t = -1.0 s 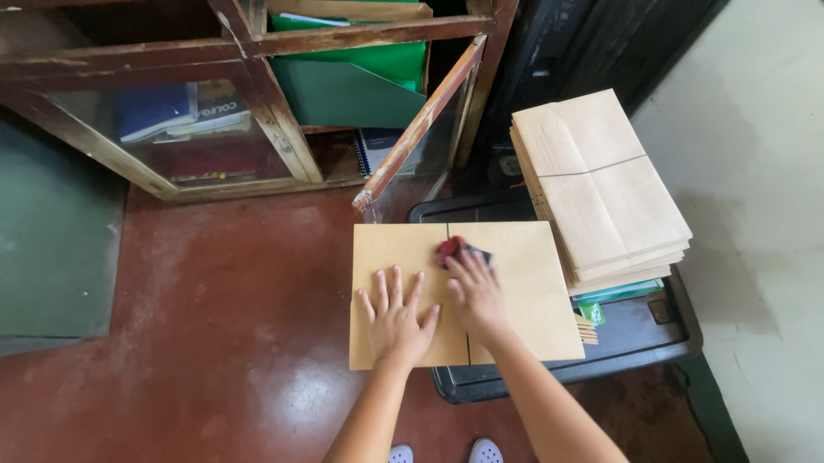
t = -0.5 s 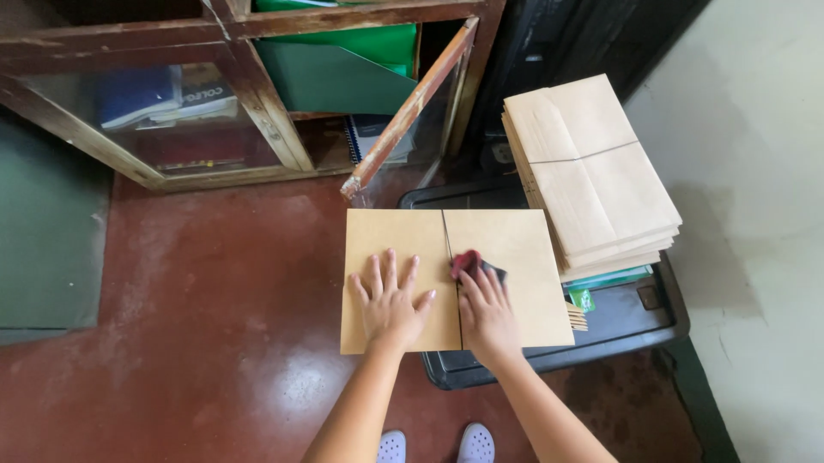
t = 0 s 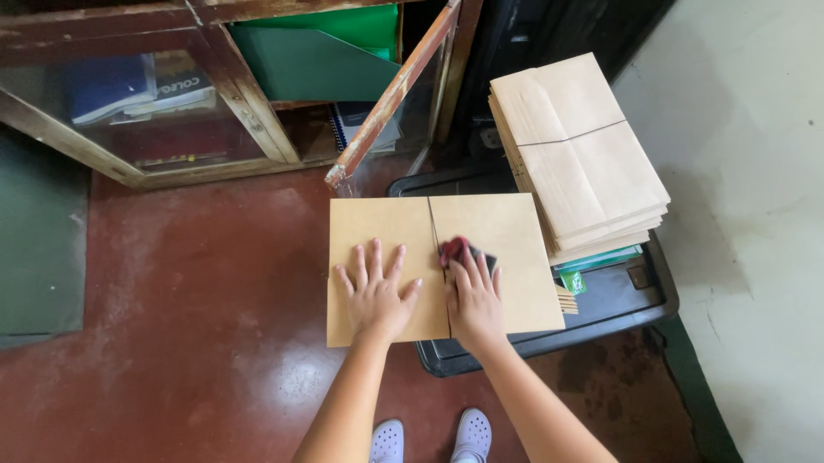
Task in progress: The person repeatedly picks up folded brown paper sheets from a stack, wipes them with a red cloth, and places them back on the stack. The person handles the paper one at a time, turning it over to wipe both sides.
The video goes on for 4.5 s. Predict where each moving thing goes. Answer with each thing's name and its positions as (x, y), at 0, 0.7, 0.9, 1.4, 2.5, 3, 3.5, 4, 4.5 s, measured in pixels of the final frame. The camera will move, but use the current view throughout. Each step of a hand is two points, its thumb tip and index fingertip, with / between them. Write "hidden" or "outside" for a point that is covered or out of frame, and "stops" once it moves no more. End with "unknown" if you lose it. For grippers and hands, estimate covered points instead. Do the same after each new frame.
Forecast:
brown paper envelope with black elastic cord: (442, 268) (443, 267) (445, 266) (452, 253) (478, 246) (526, 242) (545, 254) (551, 254) (537, 224)
red and black cloth: (463, 255) (496, 276) (497, 267) (471, 257) (559, 301) (583, 183) (523, 177) (479, 198) (507, 245)
left hand: (419, 281)/(400, 248) (421, 281)/(403, 248) (423, 279)/(404, 247) (417, 256)/(421, 229) (397, 210)/(389, 215) (444, 214)/(441, 211) (463, 223)/(460, 220) (465, 230)/(471, 223) (449, 213)/(448, 209)
right hand: (447, 288)/(451, 263) (477, 310)/(481, 283) (465, 301)/(482, 271) (478, 287)/(459, 264) (541, 261)/(547, 246) (575, 208)/(554, 197) (510, 224)/(503, 190) (478, 248)/(467, 211) (519, 293)/(515, 247)

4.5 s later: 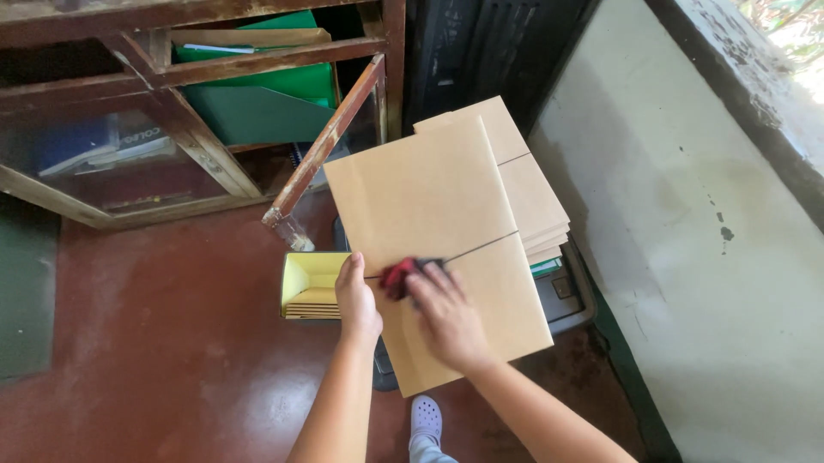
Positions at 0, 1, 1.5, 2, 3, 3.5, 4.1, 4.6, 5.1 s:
brown paper envelope with black elastic cord: (438, 255) (416, 224) (411, 224) (425, 232) (386, 196) (415, 235) (411, 251) (461, 225) (497, 184)
red and black cloth: (408, 275) (460, 250) (462, 248) (457, 222) (401, 226) (431, 235) (467, 228) (510, 208) (540, 169)
left hand: (359, 250)/(363, 246) (354, 250)/(356, 247) (352, 256)/(356, 252) (363, 249)/(369, 247) (398, 213)/(383, 188) (366, 261)/(350, 239) (359, 268)/(341, 253) (442, 259)/(411, 225) (495, 217)/(460, 194)
right hand: (423, 315)/(410, 277) (465, 283)/(461, 253) (461, 282)/(461, 247) (453, 255)/(456, 225) (395, 261)/(395, 223) (425, 250)/(431, 225) (456, 241)/(478, 214) (507, 230)/(520, 198) (541, 192)/(551, 160)

